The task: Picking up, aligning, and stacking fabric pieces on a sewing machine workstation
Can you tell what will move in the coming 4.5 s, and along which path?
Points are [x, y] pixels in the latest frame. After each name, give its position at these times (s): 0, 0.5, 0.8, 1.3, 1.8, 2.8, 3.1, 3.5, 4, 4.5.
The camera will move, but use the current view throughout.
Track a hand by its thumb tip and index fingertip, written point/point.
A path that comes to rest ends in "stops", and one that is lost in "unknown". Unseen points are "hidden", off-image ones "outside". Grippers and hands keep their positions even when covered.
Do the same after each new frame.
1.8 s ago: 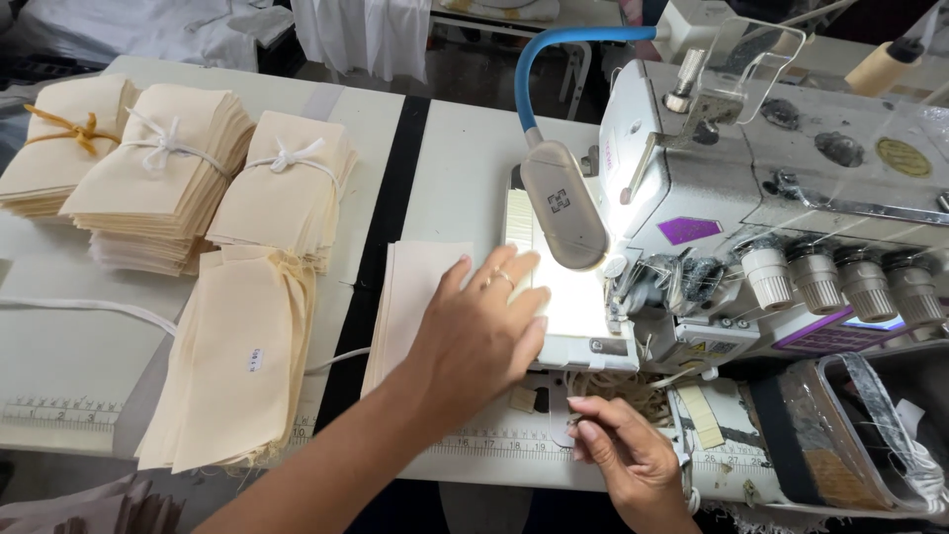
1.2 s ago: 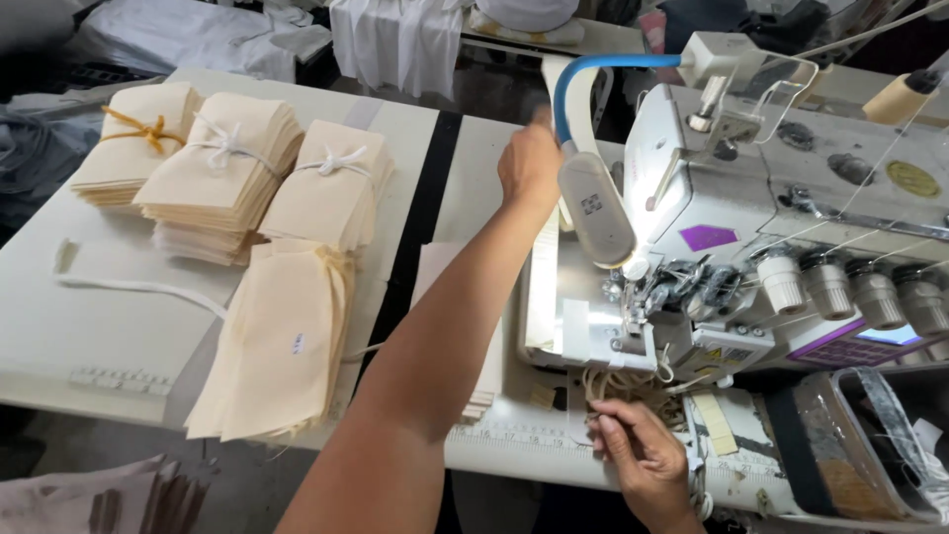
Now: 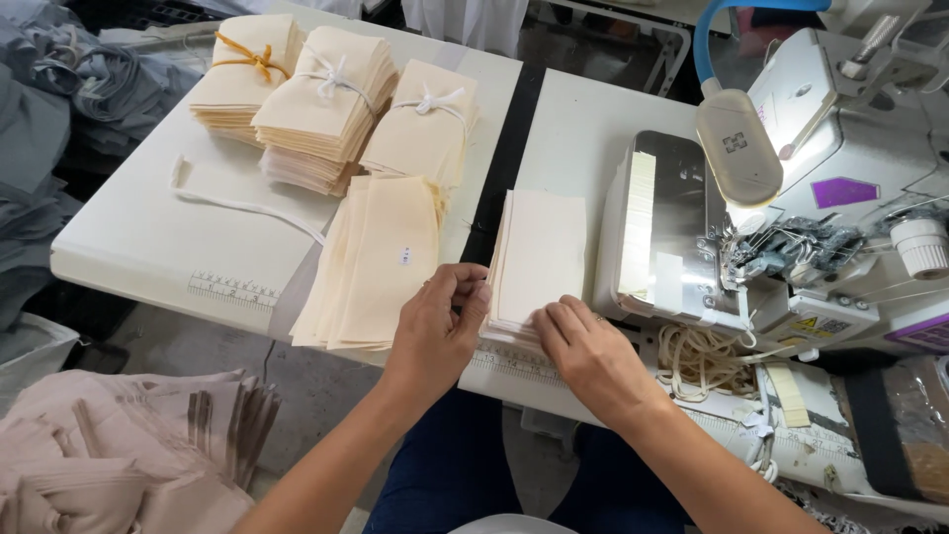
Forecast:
loose stack of cream fabric pieces: [374, 264] [374, 264] [374, 264] [374, 264] [374, 264] [390, 253] [381, 245] [392, 253] [342, 242] [296, 247]
cream fabric piece: [391, 260] [391, 260] [391, 260] [391, 260] [391, 260] [403, 248] [395, 242] [407, 248] [359, 240] [313, 242]
cream fabric piece: [541, 258] [554, 292] [700, 351] [693, 355] [700, 364] [548, 427] [416, 342] [426, 359] [420, 350] [413, 346]
left hand: [485, 290]/[484, 275] [530, 307]/[522, 252] [642, 363]/[676, 316] [658, 351]/[664, 299] [638, 366]/[677, 317] [401, 278]/[328, 244] [391, 263]/[325, 235] [392, 258]/[344, 234] [330, 237]/[317, 211] [276, 229]/[303, 213]
right hand: [543, 326]/[540, 316] [579, 391]/[579, 354] [694, 421]/[716, 369] [699, 405]/[713, 352] [730, 425]/[724, 377] [587, 413]/[568, 394] [458, 336]/[464, 336] [447, 326]/[451, 325] [441, 327]/[446, 323] [442, 332]/[451, 326]

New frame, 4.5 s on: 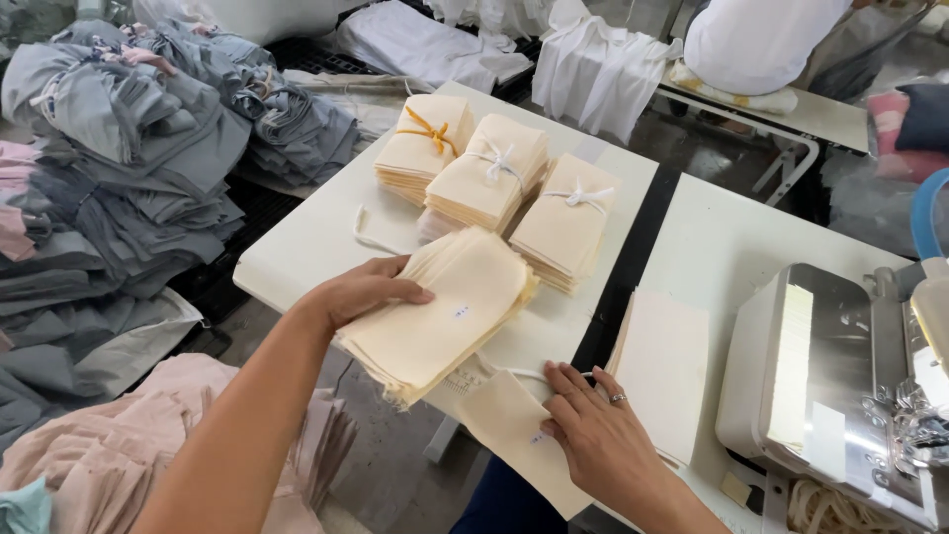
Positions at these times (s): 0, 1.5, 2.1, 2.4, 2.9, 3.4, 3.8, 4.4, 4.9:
loose stack of cream fabric pieces: [439, 313] [410, 299] stops
cream fabric piece: [451, 309] [410, 292] stops
cream fabric piece: [526, 436] [545, 394] outside outside outside outside outside [848, 497] [853, 455]
left hand: [429, 295]/[444, 277] [394, 261]/[382, 212] outside/[845, 485] outside/[812, 488] outside/[821, 480] outside/[836, 494] outside/[869, 517] outside/[865, 507] outside/[865, 505]
right hand: [547, 422]/[557, 417] [582, 438]/[582, 410] outside outside outside/[901, 515] outside outside outside/[872, 521] outside/[876, 506]

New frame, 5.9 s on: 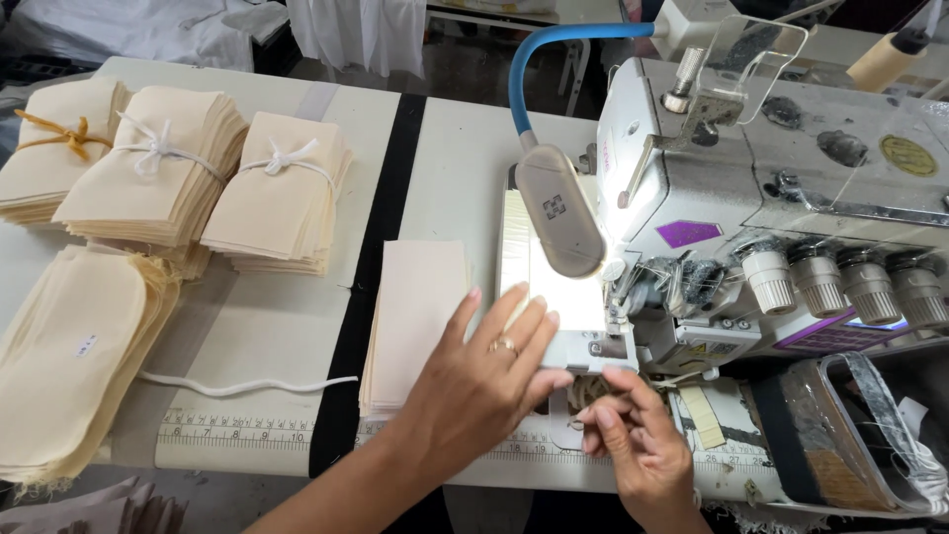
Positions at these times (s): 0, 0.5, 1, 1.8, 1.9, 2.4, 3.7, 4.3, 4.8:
cream fabric piece: [566, 282] [549, 126] [314, 248] [239, 384] stops
cream fabric piece: [418, 314] [418, 314] [418, 314] [417, 318] [412, 334] [581, 442] [575, 412] [580, 402] [581, 400]
left hand: [566, 373]/[554, 319] [543, 137]/[544, 144] [312, 227]/[295, 199] [354, 401]/[399, 404] [371, 395]/[427, 412] [528, 428]/[519, 348] [549, 435]/[566, 384] [553, 395]/[562, 344] [557, 398]/[567, 344]
right hand: [601, 420]/[604, 374] [576, 429]/[572, 401] [544, 424]/[541, 400] [433, 400]/[430, 379] [444, 437]/[434, 403] [607, 480]/[625, 407] [632, 499]/[608, 489] [623, 441]/[619, 412] [623, 442]/[619, 410]

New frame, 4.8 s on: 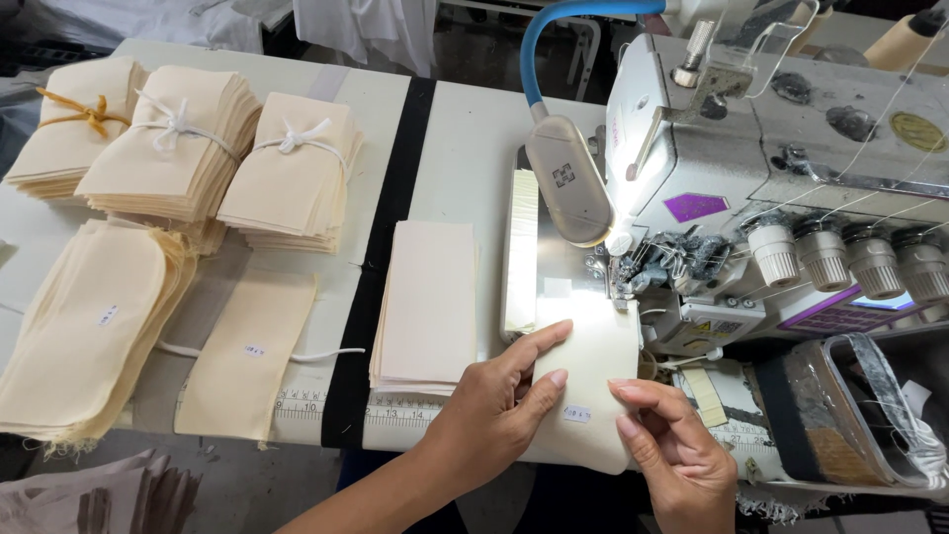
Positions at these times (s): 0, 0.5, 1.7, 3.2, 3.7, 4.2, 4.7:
cream fabric piece: [584, 383] [594, 394] [587, 321] [577, 119] [371, 205] [266, 353] [278, 340]
left hand: [561, 379]/[572, 328] [574, 398]/[583, 346] [555, 386]/[579, 346] [544, 148]/[548, 164] [343, 190]/[335, 183] [238, 328]/[229, 288] [255, 330]/[221, 284]
right hand: [625, 426]/[622, 394] [614, 449]/[617, 401] [611, 400]/[654, 348] [578, 420]/[570, 400] [575, 410]/[569, 393] [447, 387]/[439, 362] [443, 367]/[439, 355]

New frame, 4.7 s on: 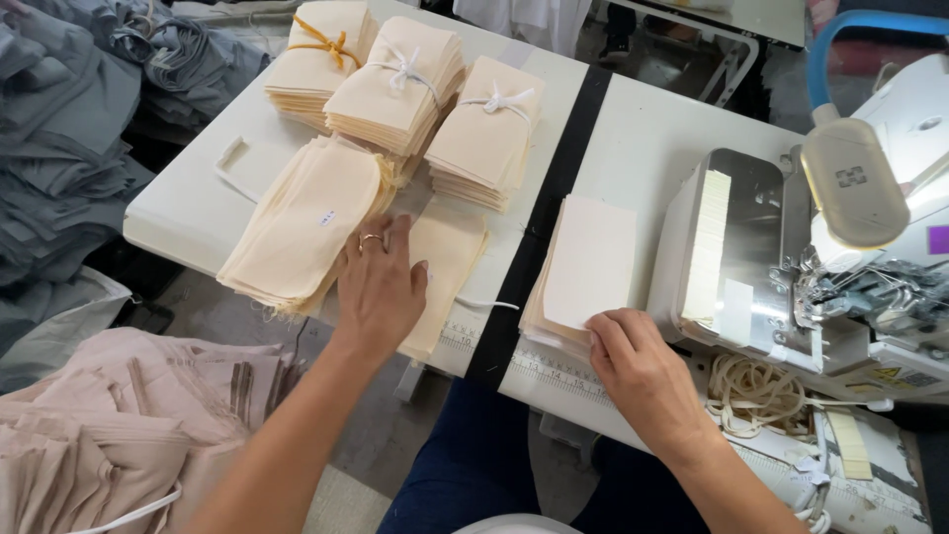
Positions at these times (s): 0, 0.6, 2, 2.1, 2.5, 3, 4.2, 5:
cream fabric piece: [590, 267] [730, 386] [763, 389] [758, 393] [757, 384] [763, 319] [760, 161] [424, 260]
left hand: [425, 261]/[410, 214] [665, 361]/[650, 376] [724, 383]/[724, 341] [741, 394]/[764, 347] [745, 384]/[764, 342] [732, 381]/[760, 348] [728, 174]/[721, 163] [411, 223]/[410, 220]
right hand: [593, 336]/[593, 324] [757, 417]/[849, 361] [744, 458]/[759, 413] [734, 464]/[752, 423] [733, 458]/[746, 417] [751, 418]/[766, 383] [707, 417]/[708, 392] [582, 350]/[588, 329]

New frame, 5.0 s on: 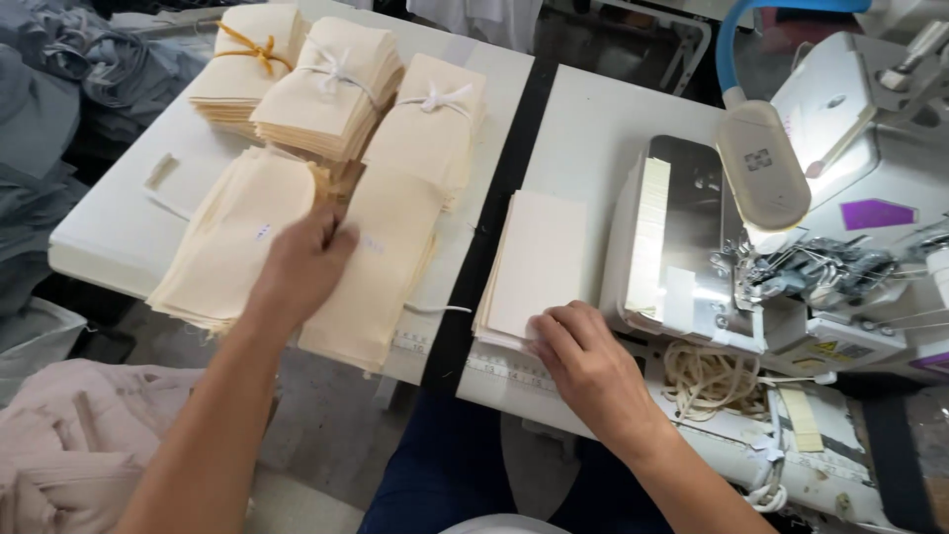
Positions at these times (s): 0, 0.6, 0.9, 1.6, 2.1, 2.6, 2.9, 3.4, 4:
cream fabric piece: [538, 264] [541, 266] [639, 403] [690, 384] [704, 379] [706, 380] [707, 377] [711, 330] [713, 287]
left hand: [356, 227]/[357, 224] [513, 307]/[522, 284] [614, 371]/[615, 387] [656, 350]/[654, 385] [686, 381]/[697, 337] [699, 380]/[718, 333] [700, 376]/[717, 331] [697, 370]/[716, 329] [705, 352]/[714, 310]
right hand: [536, 344]/[540, 323] [578, 353]/[580, 335] [671, 433]/[751, 376] [720, 404]/[726, 358] [715, 425]/[729, 376] [706, 438]/[722, 391] [700, 443]/[716, 401] [710, 412]/[726, 370] [717, 390]/[739, 350]

